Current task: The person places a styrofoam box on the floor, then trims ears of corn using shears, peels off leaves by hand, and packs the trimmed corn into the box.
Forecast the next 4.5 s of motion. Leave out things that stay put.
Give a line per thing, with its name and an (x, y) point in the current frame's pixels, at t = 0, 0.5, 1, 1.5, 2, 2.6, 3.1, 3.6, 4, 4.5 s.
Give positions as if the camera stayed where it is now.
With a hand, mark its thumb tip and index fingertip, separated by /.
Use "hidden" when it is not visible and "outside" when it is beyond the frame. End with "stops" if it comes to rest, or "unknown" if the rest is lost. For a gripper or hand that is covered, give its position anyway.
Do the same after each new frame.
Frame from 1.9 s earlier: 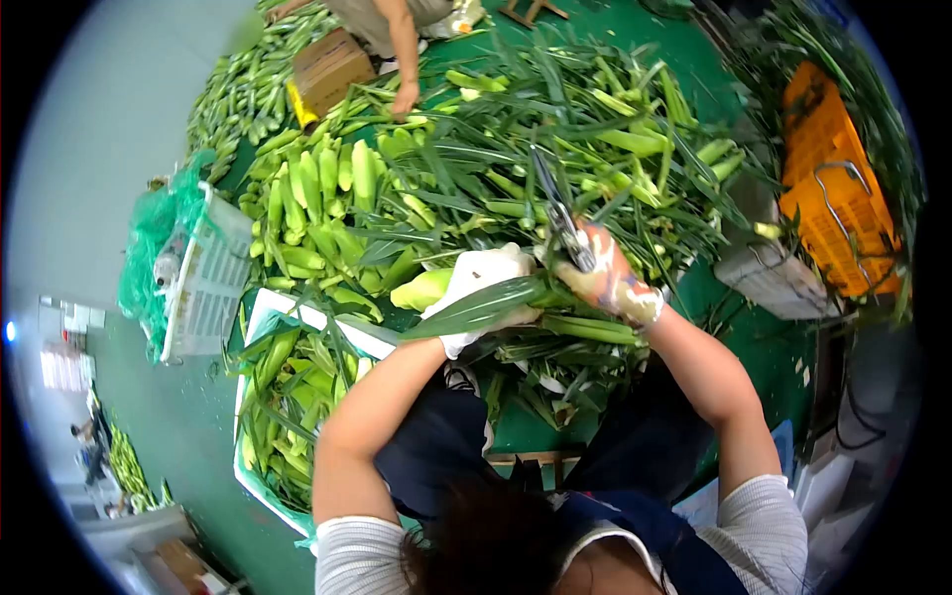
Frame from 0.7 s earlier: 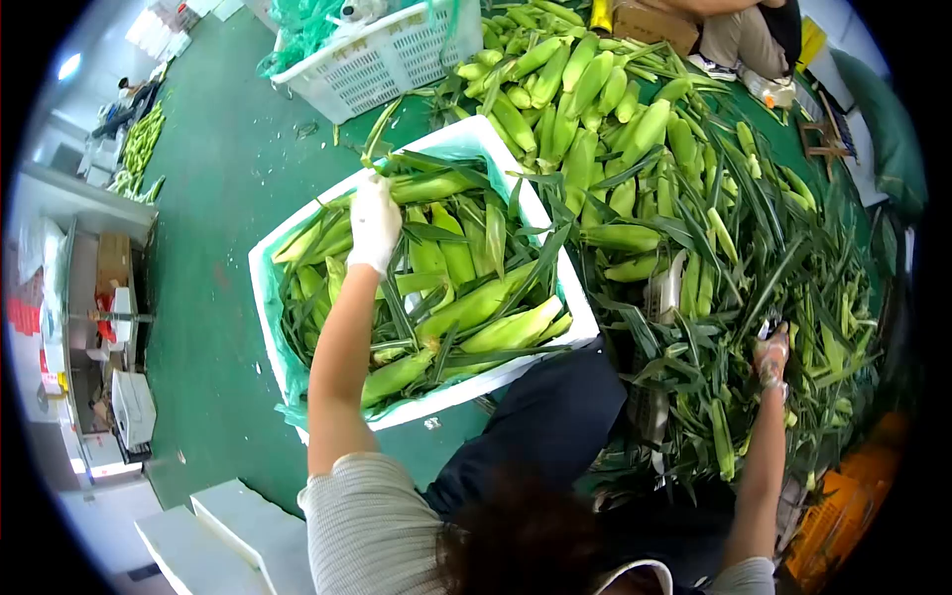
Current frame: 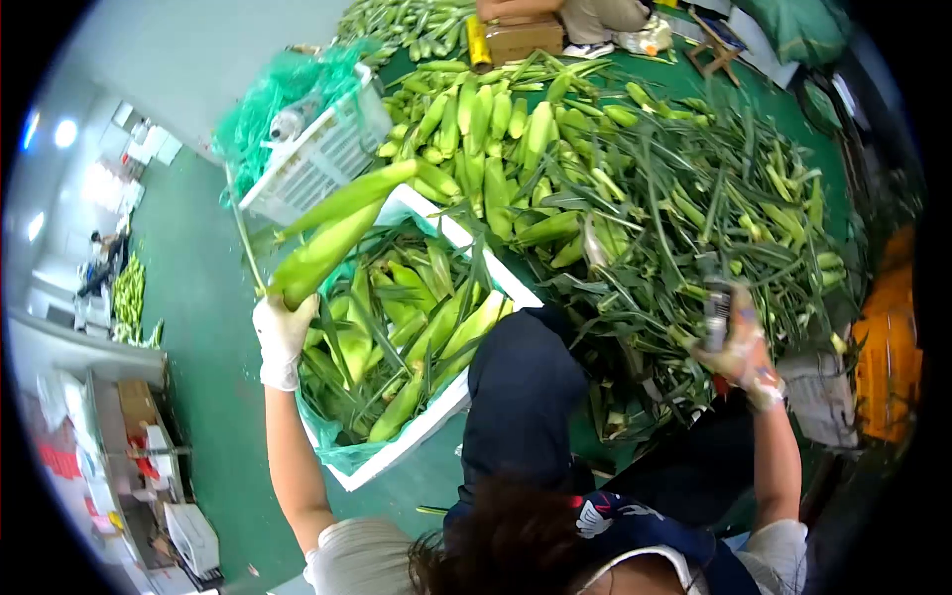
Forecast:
red-handled shears: (717, 324) (761, 282) (787, 312) (820, 272) (796, 257) (804, 254) (809, 235) (789, 282) (788, 285) (757, 298)
green ear of corn: (324, 250) (691, 204) (699, 185) (760, 252) (753, 228) (767, 236) (719, 219) (736, 256) (675, 224) hidden
left hand: (317, 295)/(299, 273) (640, 227)/(635, 195) (669, 195)/(644, 173) (725, 228)/(708, 222) (713, 235)/(702, 220) (730, 265)/(715, 239) (684, 201)/(668, 206) (709, 225)/(699, 217) (656, 253)/(638, 217) (238, 89)/(221, 93)
right hand: (693, 341)/(721, 287) (744, 295)/(752, 269) (777, 313)/(783, 309) (821, 250)/(804, 249) (784, 247)/(780, 245) (792, 245)/(792, 235) (805, 229)/(823, 237) (771, 299)/(773, 274) (785, 283)/(770, 282) (746, 284)/(747, 274)

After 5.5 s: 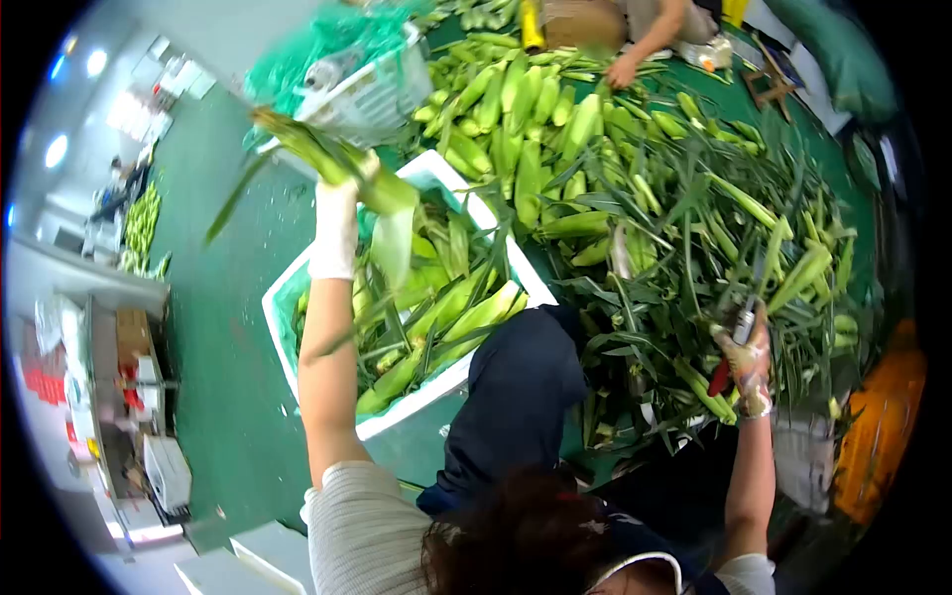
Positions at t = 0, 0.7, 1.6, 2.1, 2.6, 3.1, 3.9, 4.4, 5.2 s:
red-handled shears: (739, 330) (781, 316) (751, 364) (746, 364) (750, 385) (810, 349) (748, 343) (718, 337) (757, 348)
green ear of corn: (354, 171) (657, 224) (656, 231) (678, 296) (664, 309) (663, 272) (584, 122) stops
green ear of corn: (443, 309) (443, 309) (443, 309) (443, 309) (443, 309) (443, 309) (443, 309) (449, 265) (771, 285)
left hand: (367, 165)/(356, 153) (728, 213)/(739, 224) (728, 213)/(714, 197) (729, 329)/(731, 307) (746, 343)/(765, 299) (745, 221)/(741, 208) (446, 159)/(458, 166) (441, 305)/(429, 271) (734, 290)/(768, 257)
right hand: (717, 330)/(737, 302) (775, 324)/(806, 298) (742, 369)/(752, 351) (734, 381)/(749, 349) (730, 409)/(732, 383) (800, 344)/(784, 342) (738, 338)/(724, 343) (692, 342)/(709, 325) (744, 361)/(764, 334)

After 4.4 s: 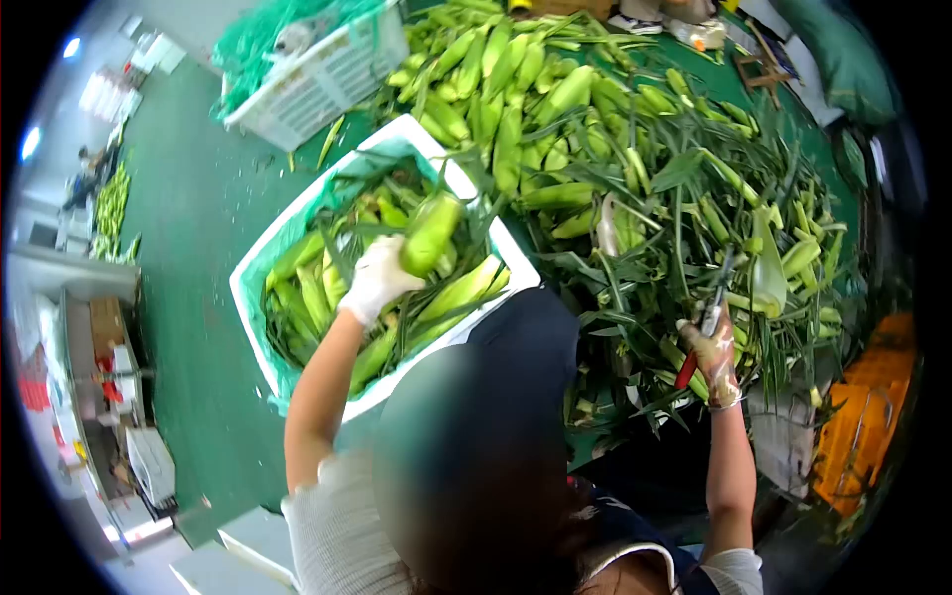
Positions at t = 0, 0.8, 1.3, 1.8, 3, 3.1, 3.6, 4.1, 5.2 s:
red-handled shears: (708, 321) (747, 335) (791, 357) (761, 358) (752, 341) (759, 328) (731, 295) (793, 241) (835, 318)
green ear of corn: (425, 238) (764, 273) (758, 261) (727, 288) (725, 311) (728, 311) (578, 62) (560, 55) hidden
left hand: (418, 281)/(404, 244) (729, 277)/(766, 246) (733, 239)/(778, 242) (747, 211)/(756, 240) (753, 319)/(746, 310) (750, 320)/(743, 312) (540, 34)/(540, 36) (534, 39)/(538, 41) (373, 368)/(362, 349)
right hand: (682, 325)/(699, 308) (735, 348)/(753, 321) (774, 357)/(785, 345) (744, 369)/(774, 339) (736, 362)/(739, 336) (748, 341)/(744, 330) (742, 303)/(761, 286) (789, 244)/(799, 235) (820, 314)/(848, 287)

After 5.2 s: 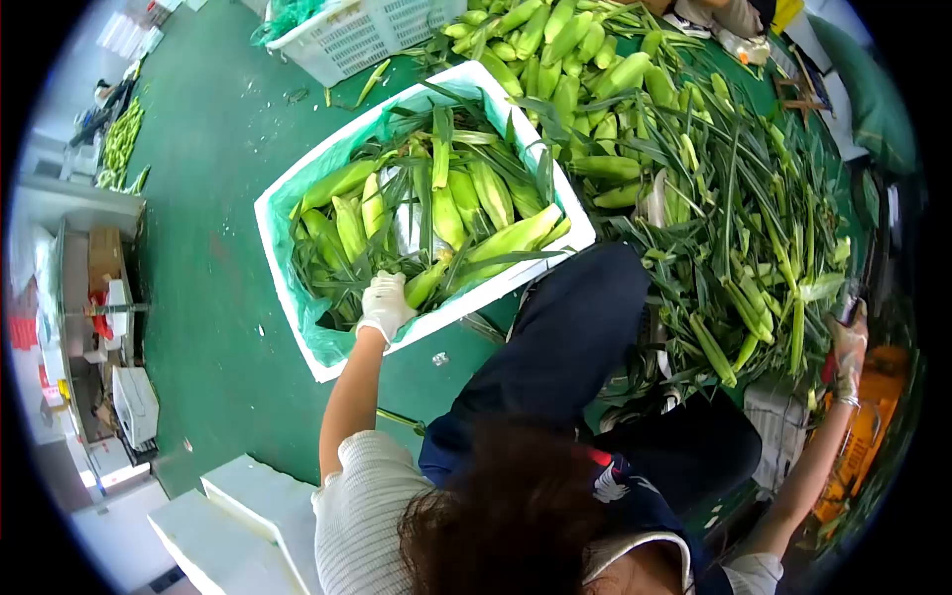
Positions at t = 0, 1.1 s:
red-handled shears: (843, 320) (786, 300)
green ear of corn: (421, 286) (787, 216)
left hand: (408, 306)/(399, 286) (781, 162)/(769, 170)
right hand: (832, 312)/(857, 295) (776, 294)/(772, 292)

